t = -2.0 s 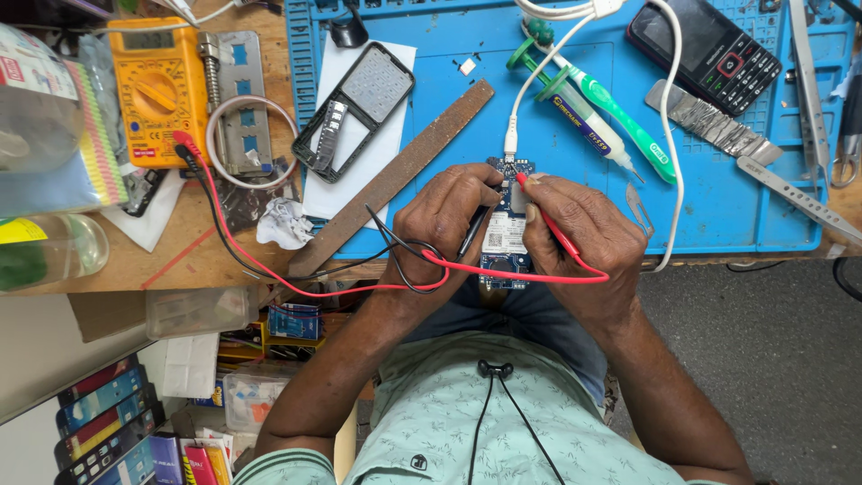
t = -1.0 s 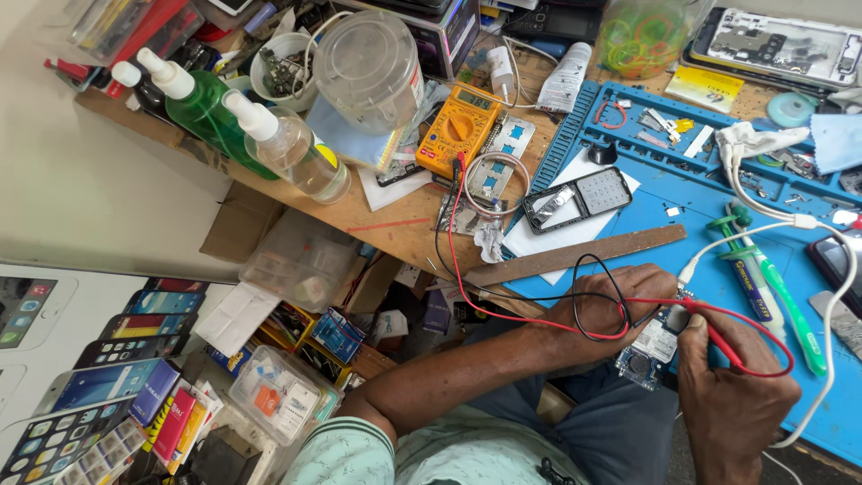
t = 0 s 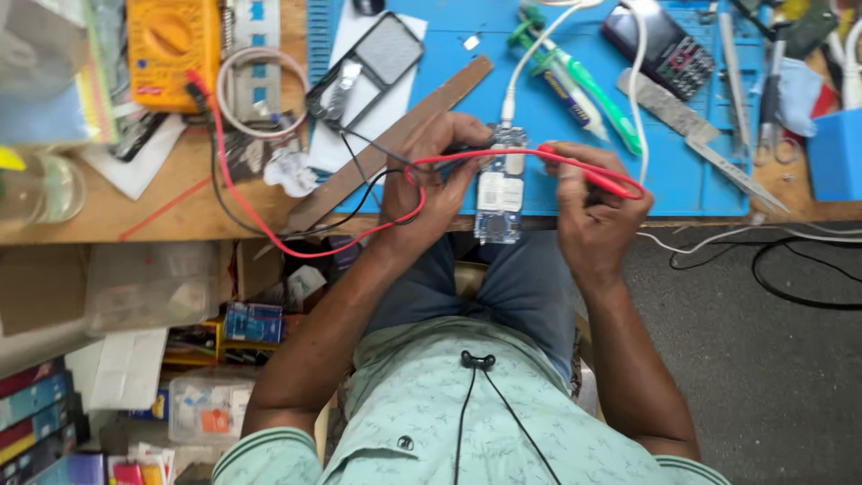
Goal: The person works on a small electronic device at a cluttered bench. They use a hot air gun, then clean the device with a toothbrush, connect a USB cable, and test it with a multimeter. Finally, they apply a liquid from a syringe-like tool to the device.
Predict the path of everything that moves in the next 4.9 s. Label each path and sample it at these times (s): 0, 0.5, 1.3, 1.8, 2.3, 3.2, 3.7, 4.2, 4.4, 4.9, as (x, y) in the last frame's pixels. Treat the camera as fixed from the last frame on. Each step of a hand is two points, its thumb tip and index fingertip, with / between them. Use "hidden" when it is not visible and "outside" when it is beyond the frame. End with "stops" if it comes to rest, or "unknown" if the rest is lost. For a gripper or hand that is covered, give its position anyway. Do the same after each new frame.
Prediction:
blue phone circuit board: (501, 186) (501, 186) (507, 181) (507, 183) (502, 181) (508, 185) (498, 218) (469, 254) (442, 280) (452, 296)
red multimeter probe with lead: (586, 171) (576, 166) (584, 147) (585, 147) (526, 251) (433, 300) stops
black multimeter probe with lead: (458, 151) (471, 164) (488, 152) (490, 149) (421, 225) hidden hidden hidden hidden hidden
flux syringe with green plunger: (568, 92) (568, 92) (568, 92) (568, 92) (568, 92) (568, 92) (568, 92) (568, 92) (545, 67) (735, 60)
green and white toothbrush: (595, 92) (595, 92) (595, 92) (595, 92) (595, 92) (595, 92) (595, 92) (595, 92) (544, 47) (778, 21)
left hand: (487, 160)/(481, 144) (505, 163)/(498, 143) (510, 156)/(503, 133) (510, 157)/(502, 128) (456, 224)/(465, 213) (437, 291)/(421, 214) (490, 186)/(499, 157) (462, 246)/(482, 222) (435, 270)/(453, 240) (444, 275)/(461, 250)
right hand: (569, 159)/(560, 148) (559, 152)/(549, 148) (564, 143)/(554, 145) (562, 142)/(556, 146) (504, 253)/(507, 233) (484, 226)/(510, 188) (483, 269)/(524, 222) (601, 113)/(613, 77) (547, 100)/(551, 57) (752, 38)/(786, 7)

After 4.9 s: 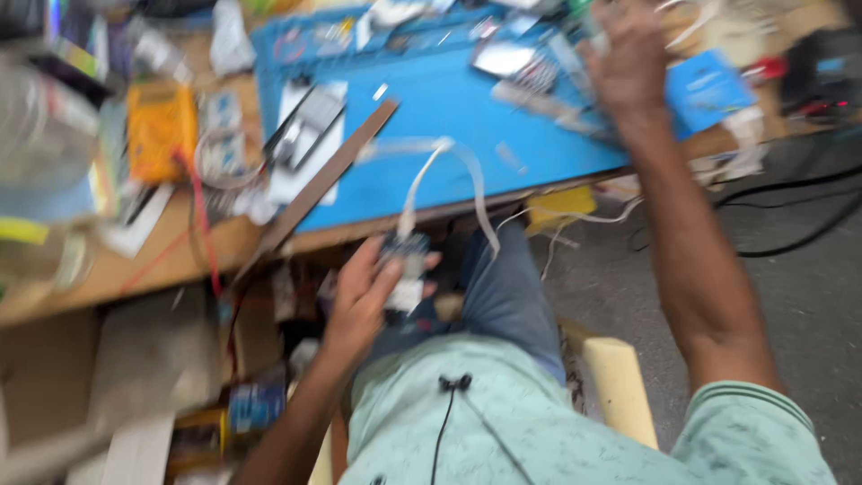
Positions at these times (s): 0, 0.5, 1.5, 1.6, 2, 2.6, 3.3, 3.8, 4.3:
blue phone circuit board: (404, 273) (428, 274) (362, 239) (380, 217) (402, 159) (398, 164) (439, 180) stops
white multi-head USB cable: (443, 144) (426, 157) (618, 277) (663, 256) (663, 256) hidden hidden hidden hidden
green and white toothbrush: (593, 27) (607, 38) stops
blue USB charging hub: (706, 92) (706, 92) (706, 92) (706, 92) (686, 88) (689, 88) (682, 95) stops
left hand: (397, 261)/(409, 241) (435, 258)/(443, 247) (343, 212)/(351, 199) (361, 188)/(369, 175) (396, 131)/(396, 107) (392, 145)/(394, 116) (427, 160)/(425, 146) (421, 193)/(430, 167) (428, 202)/(431, 182)
right hand: (583, 42)/(594, 17) (451, 219)/(448, 219) (606, 321)/(614, 317) (652, 282)/(662, 266) (660, 122)/(730, 63) (676, 127)/(716, 98) (458, 231)/(448, 206) (449, 206)/(447, 173) (525, 164)/(520, 154)

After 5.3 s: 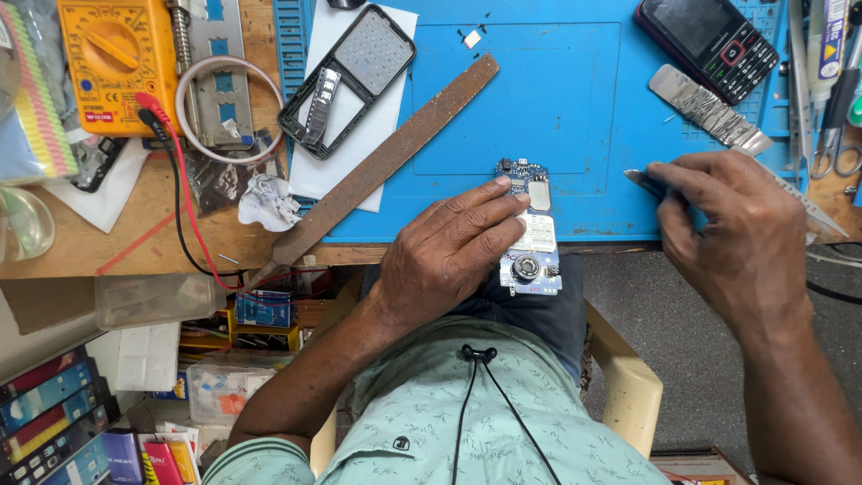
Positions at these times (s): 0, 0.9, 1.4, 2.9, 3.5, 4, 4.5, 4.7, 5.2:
flux syringe with green plunger: (827, 47) (827, 47) (827, 47) (723, 133) (638, 146) (627, 143) stops
small scalpel blade: (642, 181) (636, 177) (663, 168) (643, 169) stops
left hand: (509, 238)/(520, 224) (501, 233)/(523, 214) (513, 239)/(523, 217) (492, 231)/(513, 214) (503, 237)/(518, 217) stops
right hand: (663, 192)/(653, 172) (659, 194)/(654, 176) (652, 174)/(659, 154) (744, 131)/outside (637, 157)/(787, 125) (624, 156)/(763, 123) (622, 152)/(758, 121) stops

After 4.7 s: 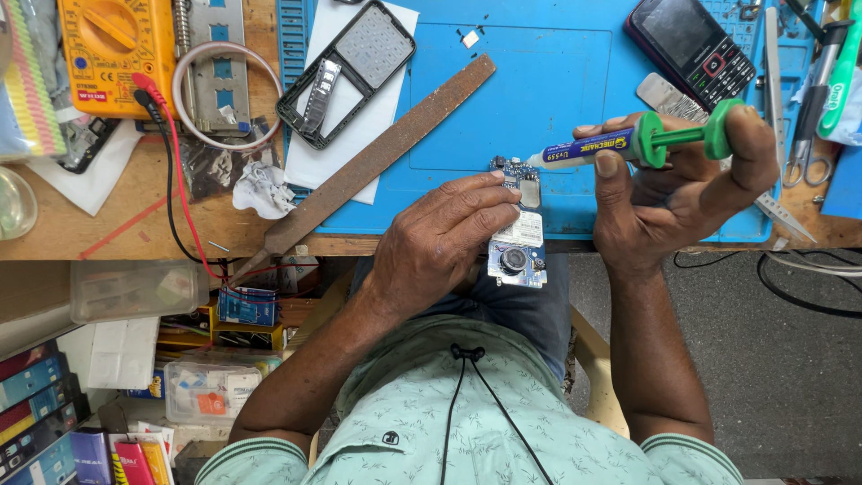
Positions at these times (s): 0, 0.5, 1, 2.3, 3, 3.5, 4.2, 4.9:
blue phone circuit board: (516, 222) (517, 222) (516, 223) (504, 222) (475, 195) (509, 179) (515, 164) (515, 164)
flux syringe with green plunger: (613, 143) (615, 142) (622, 146) (774, 72) (775, 119) stops
yellow-handled soldering iron: hidden hidden hidden outside outside outside (701, 261) (681, 304)
left hand: (492, 228)/(512, 213) (493, 227)/(512, 212) (492, 227)/(512, 213) (468, 215)/(495, 202) (437, 199)/(469, 178) (455, 176)/(503, 160) (440, 127)/(480, 97) (292, 219)/(260, 197)
right hand: (610, 156)/(733, 126) (610, 153)/(735, 123) (619, 152)/(756, 138) (749, 75)/(809, 21) outside unknown

